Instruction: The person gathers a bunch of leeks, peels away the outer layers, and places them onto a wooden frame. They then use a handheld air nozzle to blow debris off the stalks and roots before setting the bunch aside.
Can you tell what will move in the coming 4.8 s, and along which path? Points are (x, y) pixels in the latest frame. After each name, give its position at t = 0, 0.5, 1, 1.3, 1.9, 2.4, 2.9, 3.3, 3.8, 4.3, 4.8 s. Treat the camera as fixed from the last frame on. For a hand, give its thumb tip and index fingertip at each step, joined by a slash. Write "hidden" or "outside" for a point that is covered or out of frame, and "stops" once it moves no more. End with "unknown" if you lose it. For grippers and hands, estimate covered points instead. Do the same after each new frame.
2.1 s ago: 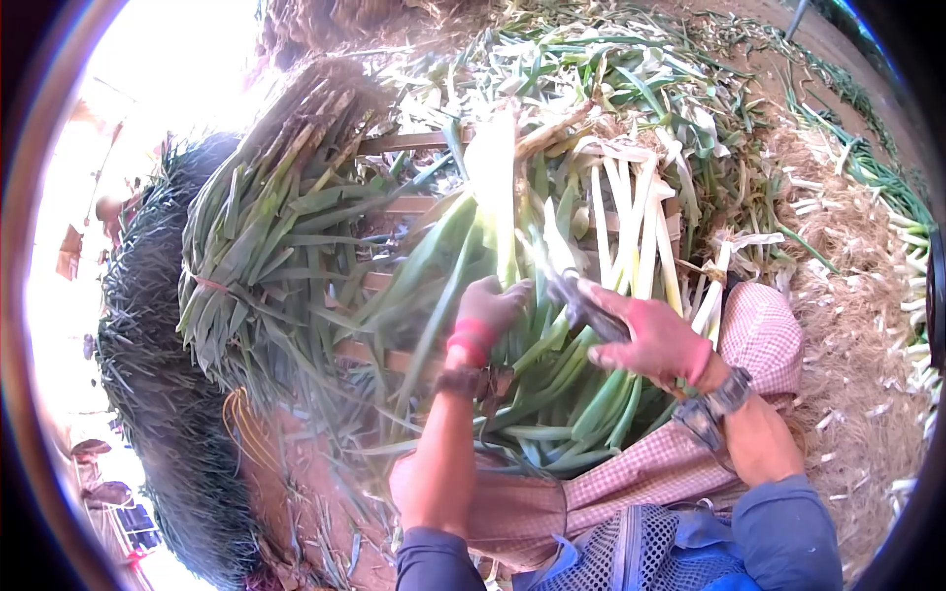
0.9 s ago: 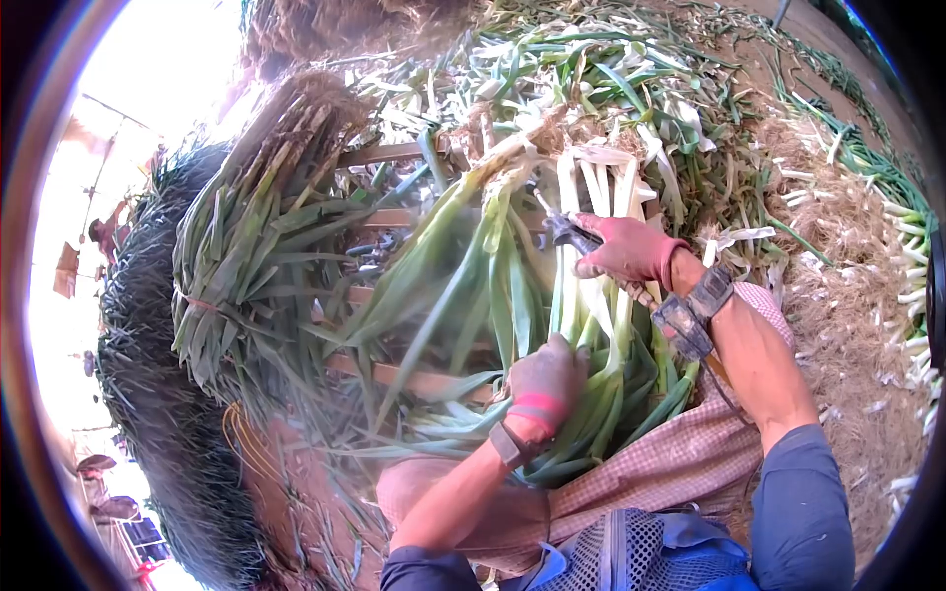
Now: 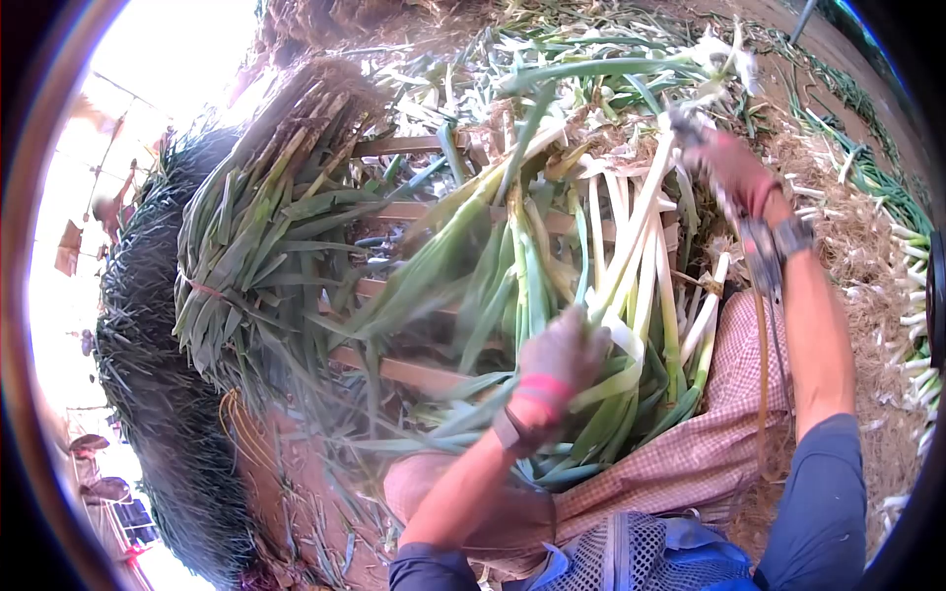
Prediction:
handheld air nozzle: (689, 136) (618, 322) (573, 353) (569, 256) (567, 192) (585, 280) (582, 327) (589, 295) (643, 328) (661, 356) (682, 376)
long leek with green leaves: (616, 266) (584, 261) stops
thick leek with pale stalk: (466, 211) (494, 198) (507, 247) (516, 248) (524, 242) (517, 256) (513, 265) (523, 257) (586, 286) (537, 266) (582, 293)
left hand: (597, 322)/(571, 315) (479, 242)/(462, 227) (509, 308)/(475, 272) (519, 314)/(485, 280) (526, 319)/(494, 288) (525, 321)/(495, 286) (519, 318)/(482, 274) (530, 315)/(507, 290) (592, 355)/(569, 342) (503, 303)/(534, 310) (529, 323)/(556, 337)
right hand: (686, 153)/(684, 113) (630, 370)/(629, 295) (581, 393)/(580, 316) (570, 294)/(580, 235) (562, 213)/(575, 175) (588, 315)/(593, 257) (586, 369)/(589, 299) (596, 336)/(604, 268) (646, 373)/(650, 302) (670, 403)/(670, 334) (691, 421)/(686, 354)

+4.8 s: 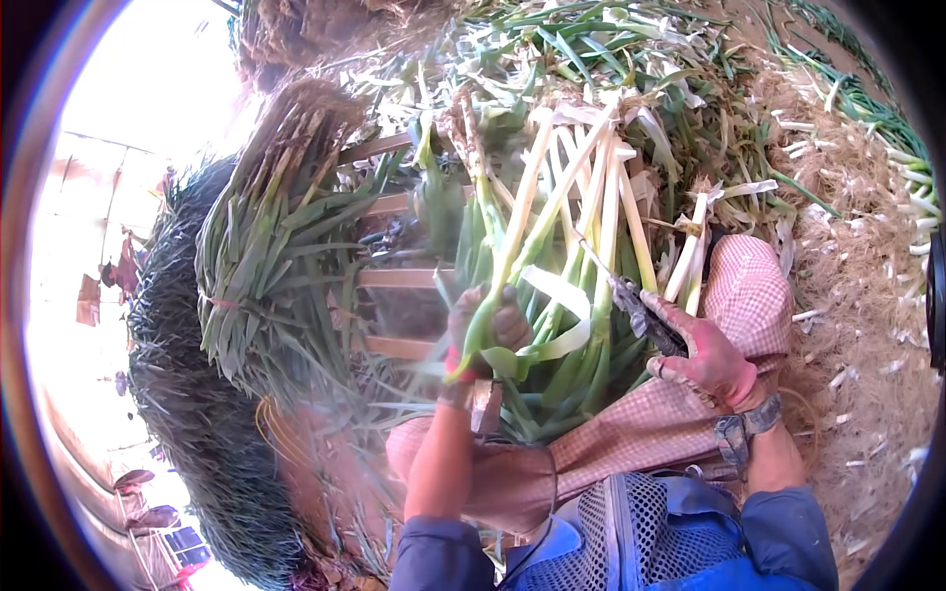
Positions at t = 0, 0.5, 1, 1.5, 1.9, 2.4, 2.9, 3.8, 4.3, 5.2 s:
handheld air nozzle: (643, 316) (649, 322) (649, 323) (644, 327) (631, 321) (539, 275) (526, 266) (489, 159) (560, 249) (522, 241)
thick leek with pale stalk: (510, 244) (528, 240) (513, 245) (510, 257) (612, 285) (600, 329) stops
slender leek with roots: hidden hidden hidden (482, 204) (482, 204) (481, 210) (477, 202) (477, 200) (503, 202) (527, 206)
left hand: (483, 281)/(506, 290) (517, 282)/(537, 296) (510, 278)/(510, 286) (499, 281)/(514, 284) (576, 344)/(581, 336) (488, 237)/(487, 240) (508, 233)/(491, 243) (507, 232)/(495, 243) (542, 252)/(533, 260) (523, 267)/(526, 261)
right hand: (657, 362)/(647, 294) (660, 366)/(653, 298) (661, 366)/(654, 302) (657, 368)/(649, 304) (650, 359)/(641, 288) (556, 309)/(547, 247) (537, 297)/(533, 239) (501, 180)/(495, 145) (574, 289)/(560, 223) (546, 266)/(527, 220)

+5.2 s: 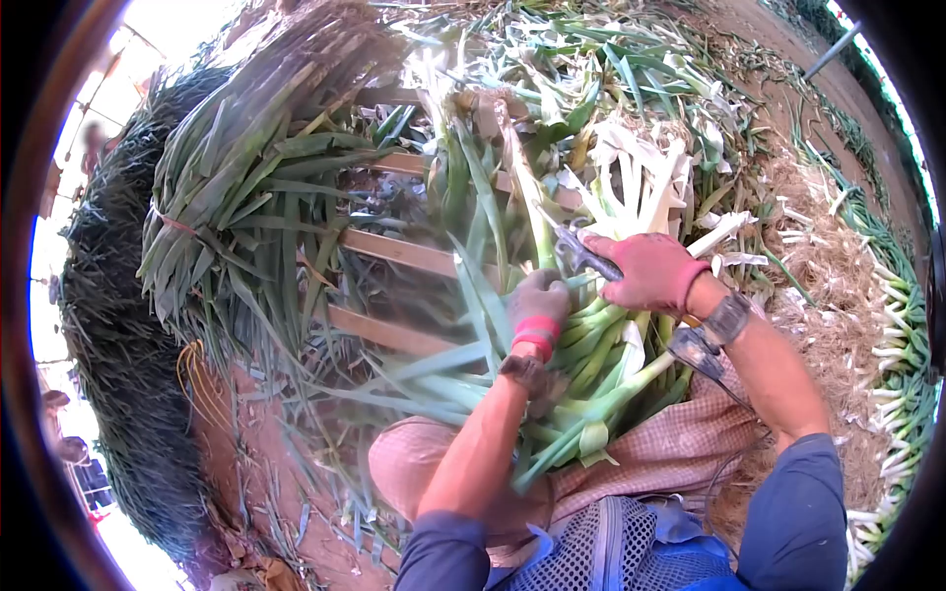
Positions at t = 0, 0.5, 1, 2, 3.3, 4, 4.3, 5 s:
handheld air nozzle: (585, 256) (534, 163) (572, 200) (623, 293) (676, 339) (711, 387) (681, 385) (664, 394)
slender leek with roots: (538, 222) (536, 215) (543, 209) (570, 225) (575, 226) (591, 231) (528, 208) (527, 207)
left hand: (555, 279)/(555, 272) (559, 266)/(537, 256) (567, 268)/(546, 264) (580, 288)/(566, 280) (582, 296)/(566, 286) (604, 304)/(584, 303) (569, 284)/(558, 283) (588, 288)/(556, 266)
right hand: (610, 290)/(593, 235) (558, 189)/(541, 149) (585, 228)/(578, 176) (638, 328)/(630, 269) (672, 387)/(678, 318) (708, 424)/(720, 362) (684, 429)/(690, 364) (671, 434)/(679, 365)

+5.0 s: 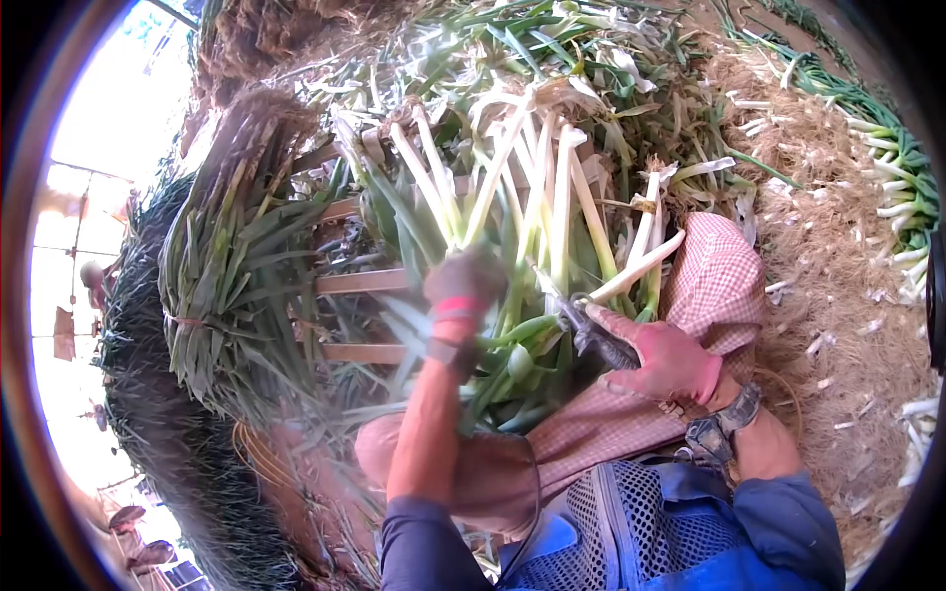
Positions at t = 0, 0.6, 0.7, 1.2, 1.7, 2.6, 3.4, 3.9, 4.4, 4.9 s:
handheld air nozzle: (591, 334) (649, 313) (652, 311) (767, 254) (772, 224) hidden hidden hidden hidden hidden
slender leek with roots: (436, 207) (435, 197) (435, 197) (435, 197) (435, 197) (435, 197) (435, 197) (429, 184) hidden hidden
bunch of peeled leeks: (550, 244) (550, 244) (550, 244) (550, 244) (550, 244) (550, 244) (574, 250) (543, 247) (535, 225) (542, 230)
loose outer leek leaves: hidden hidden hidden hidden (496, 286) (359, 281) hidden hidden hidden hidden
left hand: (501, 256)/(469, 248) (524, 249)/(510, 274) (524, 249)/(511, 273) (509, 236)/(494, 245) (516, 248)/(511, 248) (363, 329)/(354, 308) (261, 496)/(234, 480) (444, 209)/(440, 209) (523, 187)/(511, 180) (553, 223)/(538, 196)
right hand: (609, 374)/(603, 299) (666, 364)/(656, 286) (667, 361)/(658, 282) (767, 289)/(769, 226) (762, 234)/(765, 207) (653, 248)/(641, 245) (640, 175)/(623, 167) (598, 194)/(591, 191) (556, 155)/(570, 167) (551, 198)/(566, 213)

